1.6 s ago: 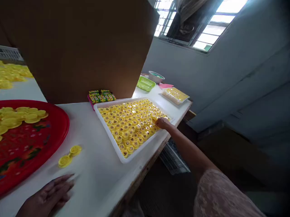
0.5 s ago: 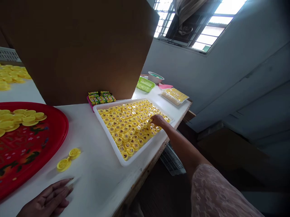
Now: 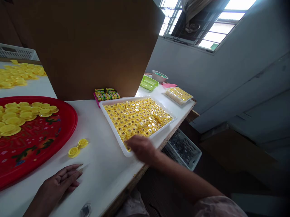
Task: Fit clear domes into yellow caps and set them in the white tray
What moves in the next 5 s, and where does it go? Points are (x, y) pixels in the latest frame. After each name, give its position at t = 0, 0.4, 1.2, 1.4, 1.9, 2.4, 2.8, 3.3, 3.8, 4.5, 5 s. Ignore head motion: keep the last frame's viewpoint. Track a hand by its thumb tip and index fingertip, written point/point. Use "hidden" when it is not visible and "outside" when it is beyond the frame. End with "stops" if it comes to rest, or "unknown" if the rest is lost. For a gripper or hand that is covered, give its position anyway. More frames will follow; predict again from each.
yellow cap: (73, 152) (73, 152) (73, 152) (73, 152) (73, 152) (73, 152) (73, 152) (73, 152) (78, 152) (78, 167) (79, 168)
clear plastic dome: hidden hidden (87, 168) (86, 168) (85, 169) (84, 170) (85, 167) (87, 165) (94, 160) (84, 167) (75, 170)
left hand: (81, 170)/(79, 166) (78, 173)/(78, 167) (75, 171)/(79, 175) (73, 170)/(78, 170) (80, 172)/(80, 170) (85, 172)/(82, 164) (84, 173)/(83, 164) (84, 164)/(83, 162) (77, 155)/(79, 149) (71, 167)/(75, 165) (71, 169)/(75, 164)
right hand: (130, 146)/(124, 147) outside (89, 163)/(85, 157) (83, 173)/(72, 161) (82, 175)/(90, 148) (87, 173)/(82, 170) (88, 165)/(86, 166) (84, 172)/(85, 161) (89, 166)/(91, 156) (84, 172)/(78, 167) (82, 168)/(73, 175)

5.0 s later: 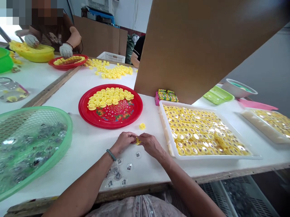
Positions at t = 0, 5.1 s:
right hand: (141, 142)/(137, 143) (135, 168)/(132, 162)

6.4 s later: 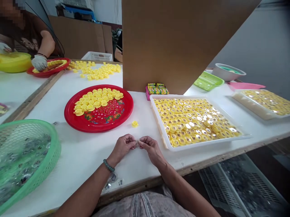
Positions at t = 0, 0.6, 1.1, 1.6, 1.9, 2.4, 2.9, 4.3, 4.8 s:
yellow cap: (135, 124) (135, 124) (135, 124) (134, 133) (133, 139) (134, 141) (136, 143) (209, 124) hidden
clear plastic dome: (137, 143) (143, 139) (142, 140) (144, 140) (143, 141) (137, 141) (136, 142) hidden hidden
left hand: (137, 143)/(135, 142) (142, 141)/(141, 140) (143, 137)/(141, 139) unknown
right hand: (140, 142)/(139, 141) (145, 139)/(145, 138) (143, 142)/(141, 135) (142, 142)/(143, 138) (140, 144)/(141, 138) (137, 144)/(134, 140) (137, 143)/(136, 144) (204, 123)/(206, 122) (177, 117)/(174, 113)

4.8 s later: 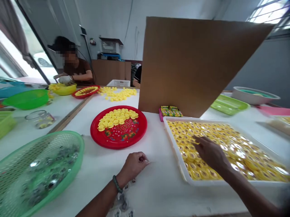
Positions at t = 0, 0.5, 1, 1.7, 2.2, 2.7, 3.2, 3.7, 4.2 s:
bunch of yellow caps: hidden (115, 121) (113, 126) (116, 132) (124, 132) (152, 159) (141, 151) stops
left hand: (149, 161)/(148, 162) (108, 129)/(106, 119) (108, 133)/(107, 121) (114, 136)/(114, 128) (118, 135)/(121, 127) (146, 161)/(146, 153) (135, 158)/(138, 149) (137, 166)/(140, 161) (138, 187)/(142, 187)
right hand: (196, 143)/(192, 138) (125, 126)/(127, 120) (118, 131)/(119, 120) (118, 139)/(116, 127) (125, 141)/(125, 127) (154, 172)/(152, 152) (150, 160)/(145, 149) (143, 191)/(141, 191) (144, 191)/(144, 182)

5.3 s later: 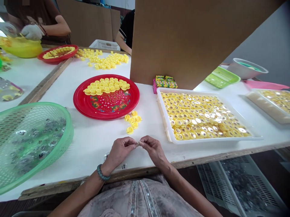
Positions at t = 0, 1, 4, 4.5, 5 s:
yellow cap: (130, 130) (130, 130) (220, 124) hidden hidden
left hand: (137, 145)/(137, 145) (134, 136)/(133, 134) (133, 135)/(133, 134) (132, 134)/(133, 135) (124, 129)/(125, 129)
right hand: (140, 143)/(140, 144) (137, 143)/(135, 136) (221, 126)/(221, 124) (147, 129)/(144, 128) (127, 153)/(121, 152)

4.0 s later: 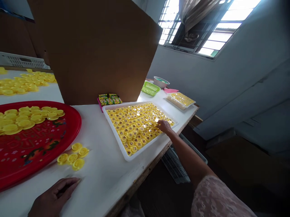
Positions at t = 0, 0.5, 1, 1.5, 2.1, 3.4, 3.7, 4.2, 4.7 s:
clear plastic dome: hidden hidden hidden hidden (76, 186) (82, 178) (83, 180) (92, 174) (99, 170)
left hand: (75, 181)/(77, 179) (68, 184)/(73, 183) (52, 183)/(57, 182) (69, 185)/(76, 181) (77, 183)/(76, 186) (83, 176)/(79, 178) (84, 178)/(84, 178) (92, 174)/(88, 172) (86, 162)/(74, 166)
right hand: (158, 126)/(158, 123) (92, 163)/(88, 164) outside (81, 200)/(73, 203) (78, 188)/(75, 178) (78, 184)/(76, 178) (86, 178)/(82, 180) (92, 177)/(91, 172) (96, 174)/(97, 166)

